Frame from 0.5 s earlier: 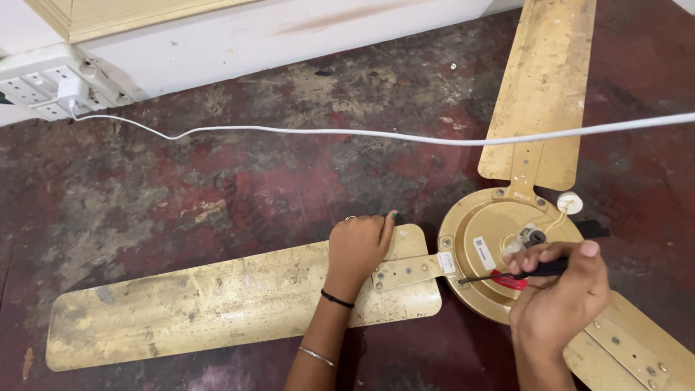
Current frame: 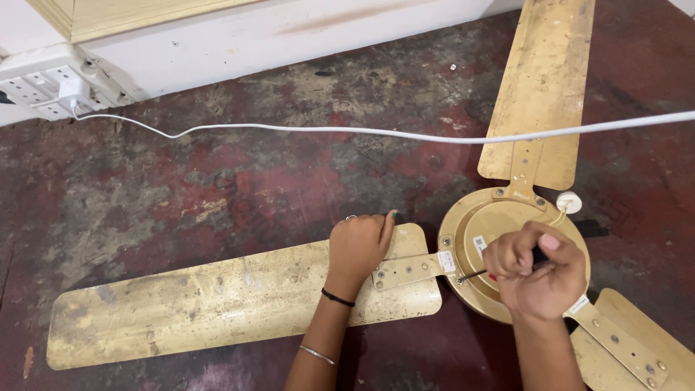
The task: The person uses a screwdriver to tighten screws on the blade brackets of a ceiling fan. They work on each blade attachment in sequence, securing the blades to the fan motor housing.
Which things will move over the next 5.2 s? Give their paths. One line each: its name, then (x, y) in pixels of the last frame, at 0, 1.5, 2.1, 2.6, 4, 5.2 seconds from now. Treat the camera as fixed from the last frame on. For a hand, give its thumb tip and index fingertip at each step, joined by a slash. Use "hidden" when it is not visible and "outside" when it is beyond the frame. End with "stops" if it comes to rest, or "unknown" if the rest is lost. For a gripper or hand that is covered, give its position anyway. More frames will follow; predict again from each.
black-handled screwdriver: (502, 267) hidden (505, 283) hidden (492, 259) (504, 258)
left hand: (393, 214)/(378, 237) (393, 213)/(378, 237) (393, 212)/(377, 238) (393, 213)/(376, 238) (391, 213)/(375, 235) (499, 269)/(487, 259)
right hand: (551, 241)/(530, 269) (489, 277)/(486, 300) (539, 277)/(528, 301) (522, 271)/(526, 285) (477, 257)/(481, 241) (521, 275)/(510, 242)

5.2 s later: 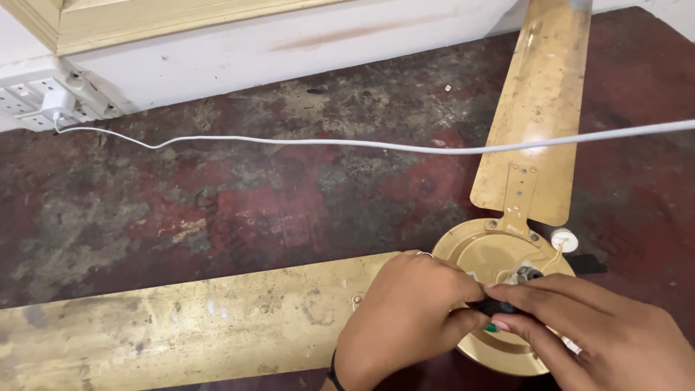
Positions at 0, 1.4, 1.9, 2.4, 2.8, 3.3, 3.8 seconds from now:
left hand: (483, 323)/(470, 309) (406, 235)/(376, 233) (355, 263)/(337, 241) (404, 366)/(353, 283) (360, 328)/(355, 283) stops
right hand: (510, 327)/(499, 287) (513, 327)/(506, 290) (504, 327)/(511, 293) (502, 334)/(503, 293) (517, 319)/(503, 305) (517, 316)/(501, 295) (510, 316)/(493, 295)

